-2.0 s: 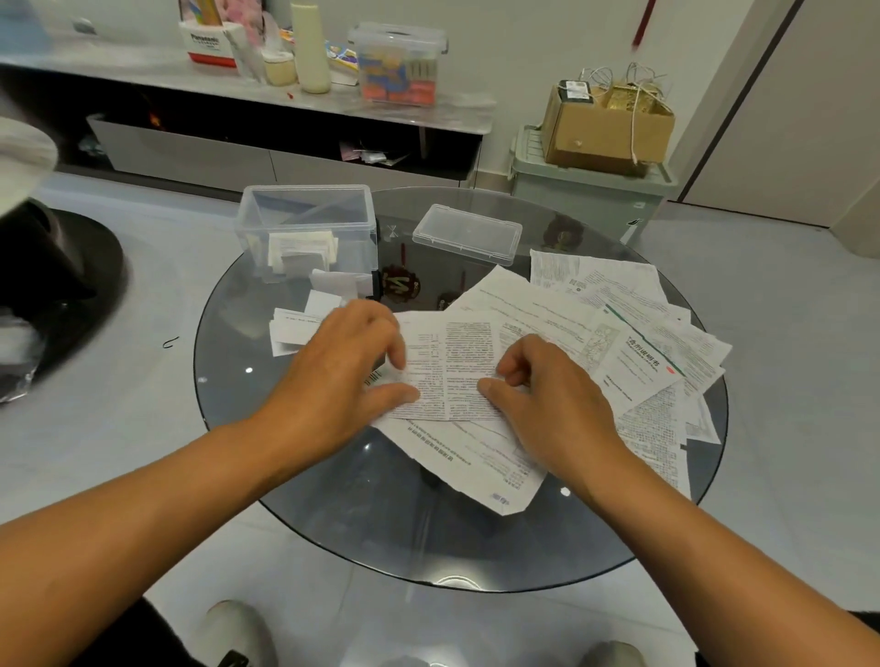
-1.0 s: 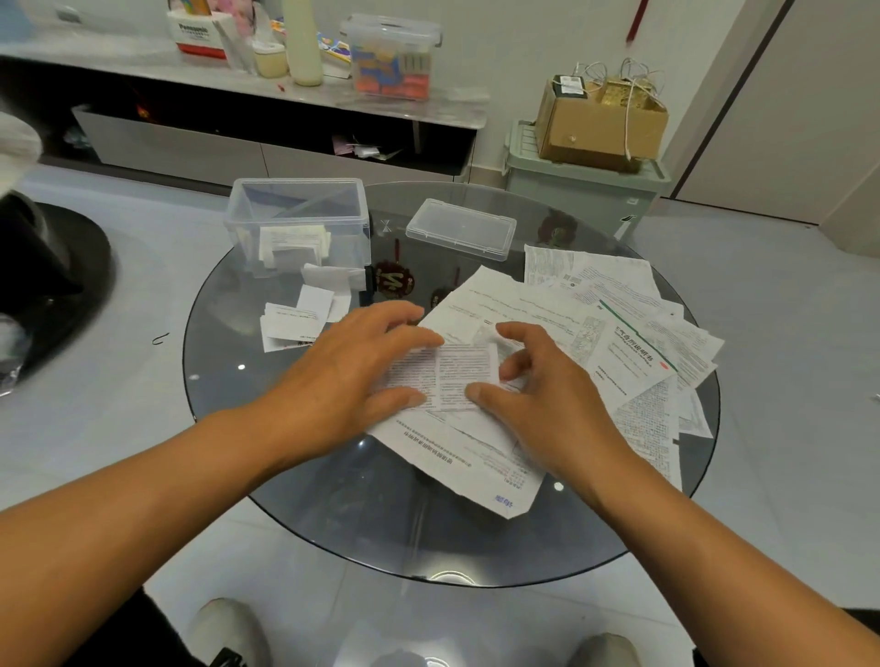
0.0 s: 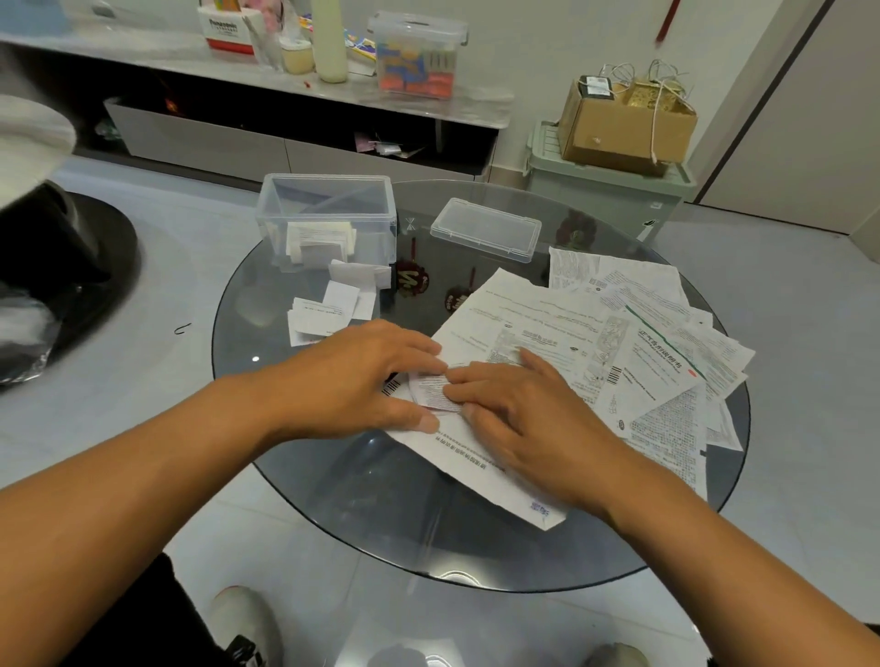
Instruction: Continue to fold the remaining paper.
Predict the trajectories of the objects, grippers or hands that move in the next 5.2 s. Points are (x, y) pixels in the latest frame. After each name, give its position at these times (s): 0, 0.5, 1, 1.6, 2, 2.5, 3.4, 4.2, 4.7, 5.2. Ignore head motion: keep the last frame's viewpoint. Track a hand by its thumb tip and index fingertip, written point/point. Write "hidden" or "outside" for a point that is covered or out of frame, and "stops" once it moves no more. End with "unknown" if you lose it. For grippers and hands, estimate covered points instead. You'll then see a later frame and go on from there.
small densely printed leaflet: (433, 391) (437, 384) (437, 384) (435, 389) (420, 367) (372, 312) stops
small white paper slip: (523, 352) (523, 352) (523, 352) (523, 352) (523, 352) (499, 404) (518, 402) (515, 412) (506, 388) (500, 369)
left hand: (439, 419)/(457, 358) (430, 389)/(451, 346) (451, 343)/(441, 367) (436, 405)/(448, 365) (417, 359)/(400, 354) (409, 352)/(384, 275) (480, 415)/(460, 403) (477, 414)/(481, 403) (483, 390)/(496, 346) (495, 381)/(488, 374)
right hand: (469, 399)/(439, 392) (469, 394)/(461, 368) (455, 388)/(467, 402) (449, 399)/(469, 359) (446, 418)/(461, 375) (467, 470)/(460, 370) (528, 406)/(539, 402) (539, 446)/(511, 388) (498, 394)/(535, 378) (524, 375)/(538, 376)

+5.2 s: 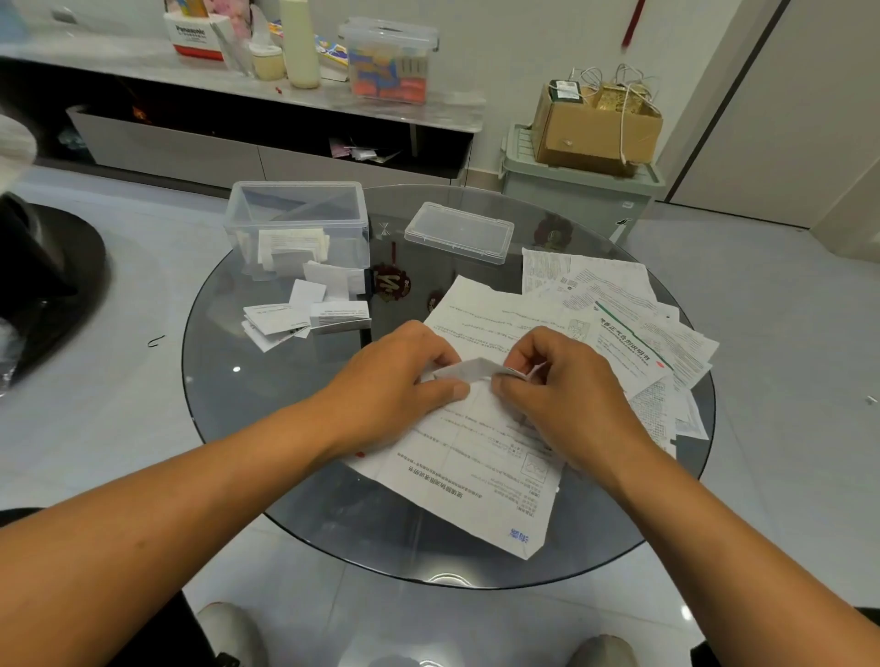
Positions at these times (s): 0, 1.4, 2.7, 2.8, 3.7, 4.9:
small white paper slip: (474, 370) (337, 294) (366, 328) stops
large printed sheet with blue logo: (470, 415) (461, 418) (541, 355) (543, 360) (519, 366) (520, 369)
left hand: (470, 382)/(464, 375) (360, 334)/(338, 317) (472, 386)/(493, 350) (474, 413)/(485, 344) (450, 374)/(477, 344) (486, 401)/(472, 402)
right hand: (499, 375)/(513, 376) (554, 399)/(511, 374) (581, 383)/(566, 366) (569, 390)/(565, 364) (562, 375)/(579, 348) (561, 365)/(579, 279)

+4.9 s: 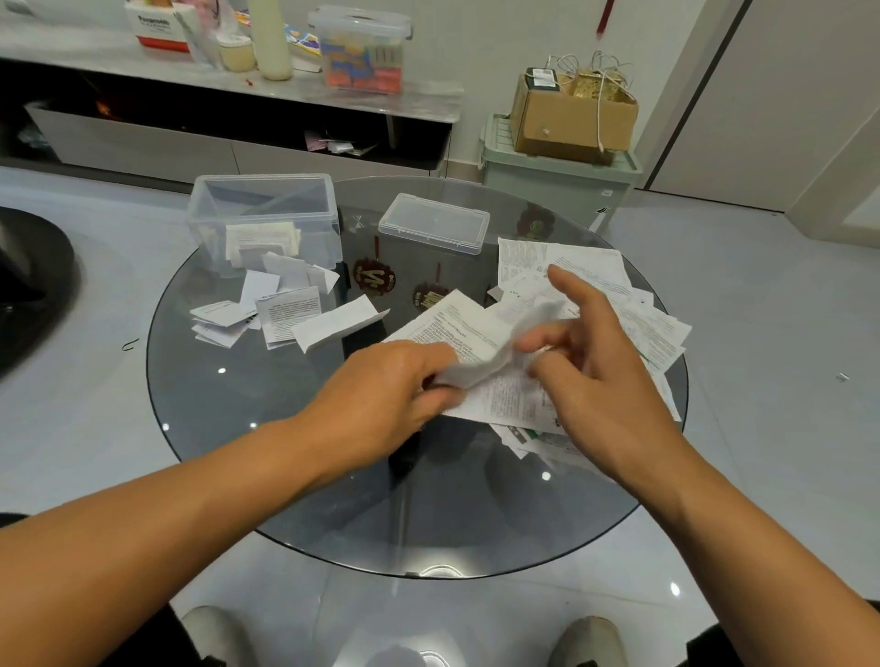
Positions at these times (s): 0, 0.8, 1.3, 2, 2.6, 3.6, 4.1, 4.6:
small white paper slip: (337, 322) (337, 322) (337, 322) (337, 322) (337, 322) (337, 322) (337, 322) (360, 317)
large printed sheet with blue logo: (484, 358) (479, 380) (454, 383) (450, 389) (447, 388) (437, 362) (437, 373) (436, 370)
left hand: (460, 392)/(446, 394) (450, 414)/(458, 370) (456, 438)/(452, 339) (443, 417)/(445, 354) (449, 422)/(453, 320) (431, 383)/(428, 311) (365, 311)/(359, 274) (374, 338)/(366, 299)
right hand: (533, 353)/(547, 266) (521, 368)/(556, 313) (481, 374)/(451, 358) (481, 367)/(494, 323) (465, 361)/(500, 324) (448, 375)/(474, 363) (452, 370)/(463, 377) (451, 366)/(451, 374)

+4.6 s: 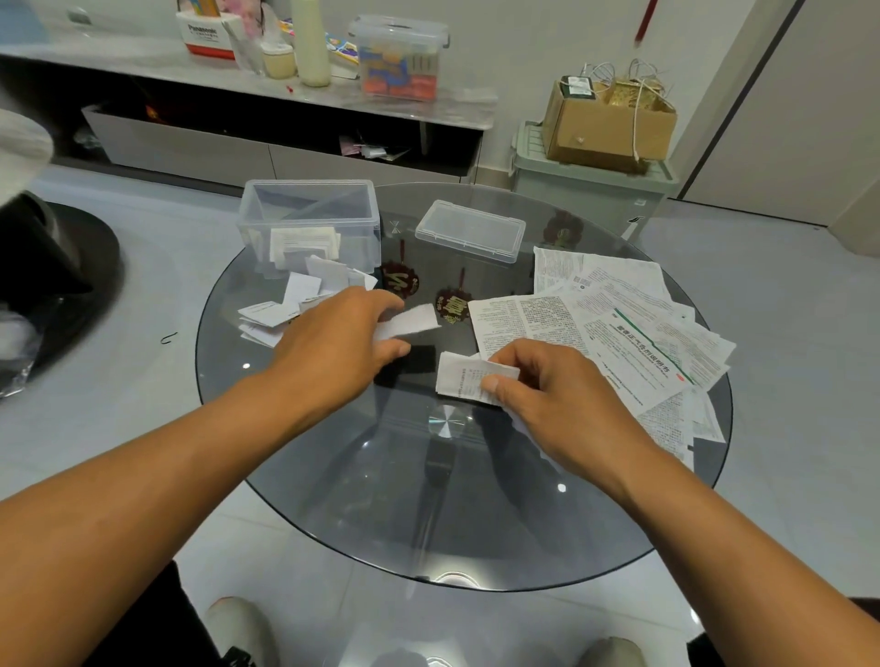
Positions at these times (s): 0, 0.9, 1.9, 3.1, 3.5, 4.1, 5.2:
small densely printed leaflet: (332, 316) (332, 316) (332, 316) (332, 316) (340, 316) (403, 311) hidden
small white paper slip: (404, 323) (448, 418) (443, 351) hidden hidden hidden hidden
large printed sheet with blue logo: (474, 378) (472, 335) (496, 313) (467, 336) (431, 363) (444, 305) (418, 346)
folded white paper: (268, 314) (268, 314) (268, 314) (268, 314) (268, 314) (268, 314) (300, 339)
left hand: (413, 344)/(406, 304) (446, 345)/(476, 322) (424, 355)/(455, 359) (442, 331)/(462, 327) (333, 303)/(331, 268) (399, 313)/(405, 311) (304, 342)/(282, 333)
right hand: (490, 374)/(490, 383) (478, 344)/(478, 356) (504, 322)/(498, 332) (464, 342)/(471, 353) (445, 354)/(454, 372) (445, 312)/(429, 307) (428, 348)/(432, 358)

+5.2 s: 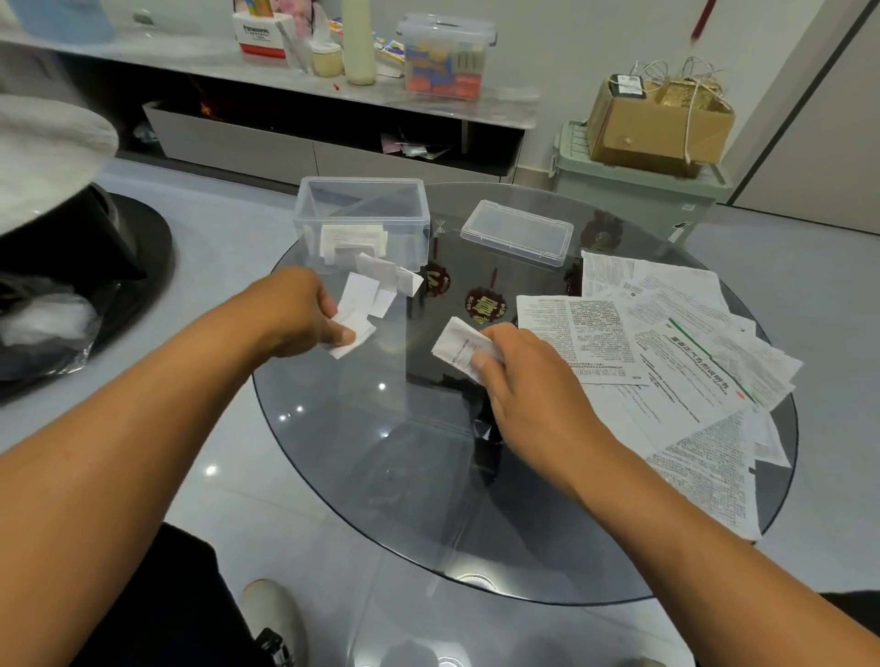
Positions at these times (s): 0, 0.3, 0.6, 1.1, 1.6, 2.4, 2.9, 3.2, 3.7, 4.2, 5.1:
large printed sheet with blue logo: (466, 348) (474, 332) (483, 334) (463, 359) (487, 334) (490, 322) (473, 351) (515, 305) (509, 302) (499, 316) (533, 304)
folded white paper: (349, 334) (417, 324) (448, 334) hidden hidden hidden hidden hidden hidden hidden hidden
folded white paper: (313, 326) (313, 326) (313, 326) (361, 305) (427, 317) hidden hidden hidden hidden hidden hidden
folded white paper: (359, 296) (359, 296) (359, 296) (359, 296) hidden hidden (413, 315) (462, 312) (468, 304) hidden hidden
folded white paper strip: (389, 274) (389, 274) (389, 274) (389, 274) hidden hidden (409, 285) (444, 288) (459, 297) hidden hidden
left hand: (351, 337)/(331, 328) (412, 340)/(398, 325) (450, 354)/(447, 344) (366, 305)/(341, 292) (423, 302)/(413, 302) (432, 304)/(435, 282) (405, 305)/(406, 297) (437, 292)/(438, 291) (470, 320)/(467, 314) (472, 272)/(505, 308) (476, 319)/(464, 315)
right hand: (476, 350)/(479, 360) (472, 338)/(464, 335) (481, 336)/(468, 324) (483, 372)/(482, 370) (494, 328)/(488, 340) (495, 325)/(495, 307) (483, 348)/(489, 365) (516, 303)/(497, 304) (509, 302)/(483, 296) (488, 322)/(492, 287) (521, 308)/(504, 285)

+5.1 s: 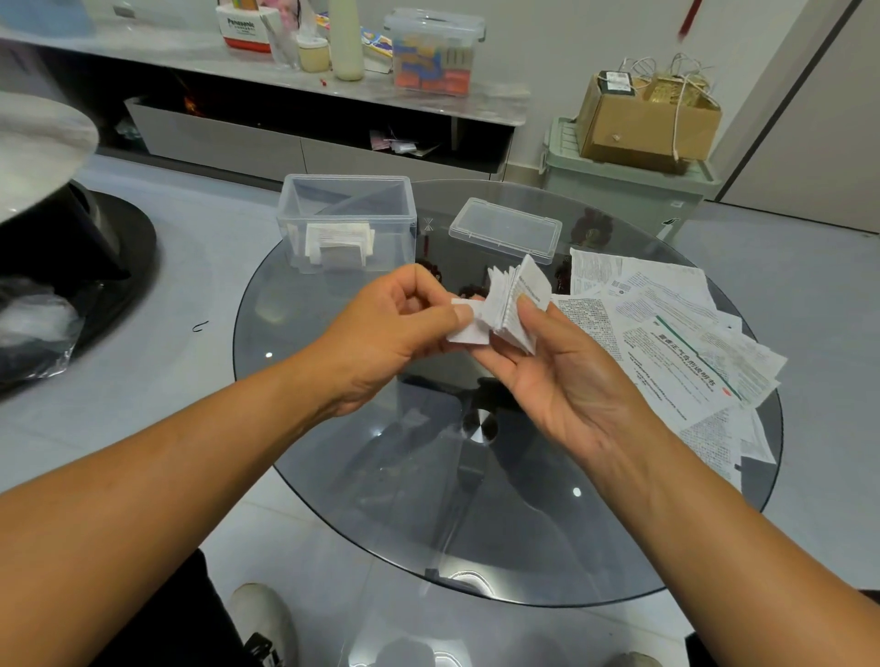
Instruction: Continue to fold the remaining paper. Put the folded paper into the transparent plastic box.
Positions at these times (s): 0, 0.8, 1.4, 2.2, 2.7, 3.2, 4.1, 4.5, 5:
large printed sheet with blue logo: (520, 303) (475, 333) (475, 338) (517, 278) (535, 249) (527, 259) (528, 257) (494, 252) (477, 257)
transparent plastic box: (348, 220) (348, 220) (348, 220) (379, 247) (454, 330) (438, 325) stops
left hand: (463, 319)/(450, 314) (464, 347)/(475, 314) (461, 343)/(469, 290) (349, 243)/(364, 239) (459, 388)/(477, 305) (455, 414)/(432, 346) (449, 403)/(441, 340) (452, 402)/(438, 342) (439, 384)/(440, 325)
right hand: (507, 308)/(490, 283) (488, 329)/(464, 312) (480, 344)/(470, 339) (517, 290)/(511, 284) (540, 259)/(532, 261) (535, 265)/(527, 268) (538, 264)/(526, 268) (501, 260)/(490, 263) (490, 265)/(479, 274)

